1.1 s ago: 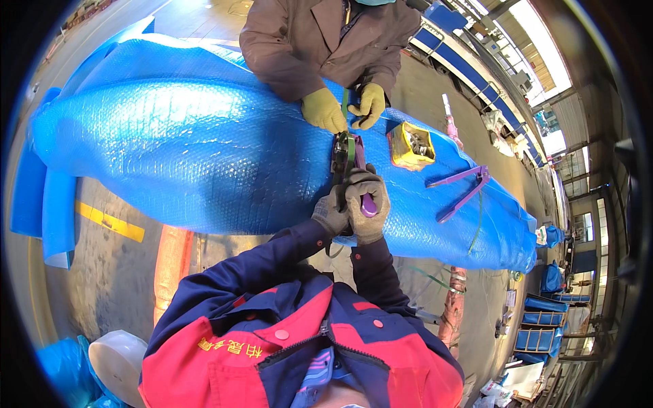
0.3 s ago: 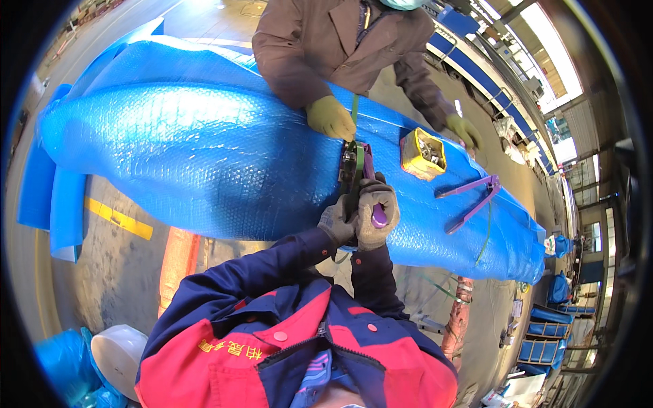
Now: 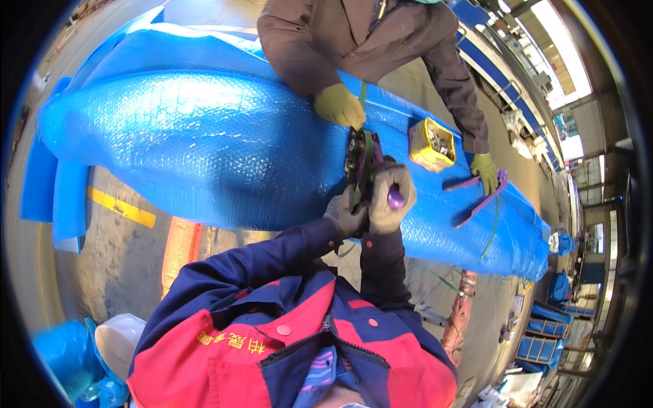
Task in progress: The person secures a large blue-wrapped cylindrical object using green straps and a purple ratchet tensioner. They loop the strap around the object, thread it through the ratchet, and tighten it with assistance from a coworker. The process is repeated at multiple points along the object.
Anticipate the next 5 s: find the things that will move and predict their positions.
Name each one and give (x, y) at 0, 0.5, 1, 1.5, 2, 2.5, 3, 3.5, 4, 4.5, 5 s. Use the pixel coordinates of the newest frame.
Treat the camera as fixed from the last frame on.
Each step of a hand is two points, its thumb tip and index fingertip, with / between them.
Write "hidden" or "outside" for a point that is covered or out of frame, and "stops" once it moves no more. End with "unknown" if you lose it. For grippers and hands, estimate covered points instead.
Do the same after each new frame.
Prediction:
purple ratchet strap tensioner: (365, 160) (364, 165) (341, 166) (338, 166) (330, 167) (352, 176) (362, 177) (369, 176) (370, 174) (369, 182) (367, 182)
green plastic strap: (366, 153) (363, 156) (320, 144) (308, 144) (303, 147) (335, 155) (350, 156) (369, 166) (364, 160) (356, 170) (339, 159)
left hand: (367, 203)/(360, 187) (355, 192)/(362, 185) (323, 180)/(327, 174) (299, 192)/(301, 186) (308, 176)/(310, 169) (335, 193)/(338, 182) (353, 200)/(349, 193) (366, 217)/(364, 206) (365, 213)/(363, 210) (352, 222)/(353, 215) (334, 203)/(336, 194)
right hand: (379, 175)/(381, 180) (347, 212)/(363, 203) (381, 179)/(382, 171) (364, 179)/(366, 174) (367, 186)/(368, 179) (366, 186)/(369, 177) (377, 186)/(376, 179) (379, 185)/(379, 182) (386, 180)/(387, 172) (363, 198)/(365, 196) (366, 179)/(355, 187)

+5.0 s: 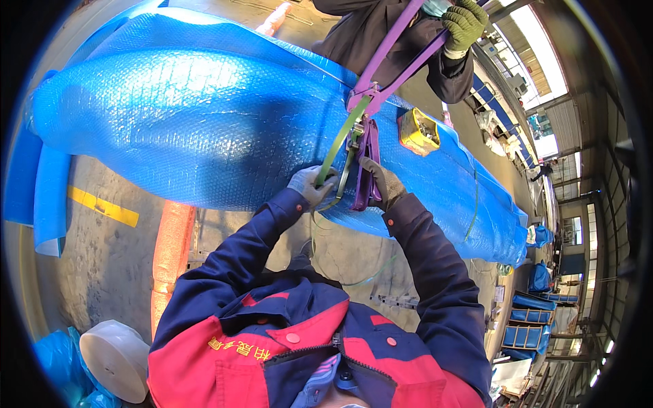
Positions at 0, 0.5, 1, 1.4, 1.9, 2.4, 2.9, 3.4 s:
purple ratchet strap tensioner: (365, 161) (366, 162) (365, 159) (364, 152) (408, 190) (369, 212) (276, 347) (238, 402)
green plastic strap: (339, 141) (332, 133) (367, 134) (377, 134) (412, 171) (408, 209) (306, 304) (281, 381)
left hand: (335, 182)/(336, 174) (328, 176)/(332, 173) (370, 171)/(363, 188) (375, 179)/(368, 187) (413, 227)/(411, 231) (350, 294)/(374, 270) (311, 369)/(292, 349) (256, 405)/(247, 400)
right hand: (365, 158)/(353, 167) (362, 169)/(357, 174) (362, 175)/(362, 175) (363, 182)/(367, 181) (414, 221)/(418, 223) (368, 256)/(366, 250) (314, 366)/(296, 364) (290, 400)/(277, 391)

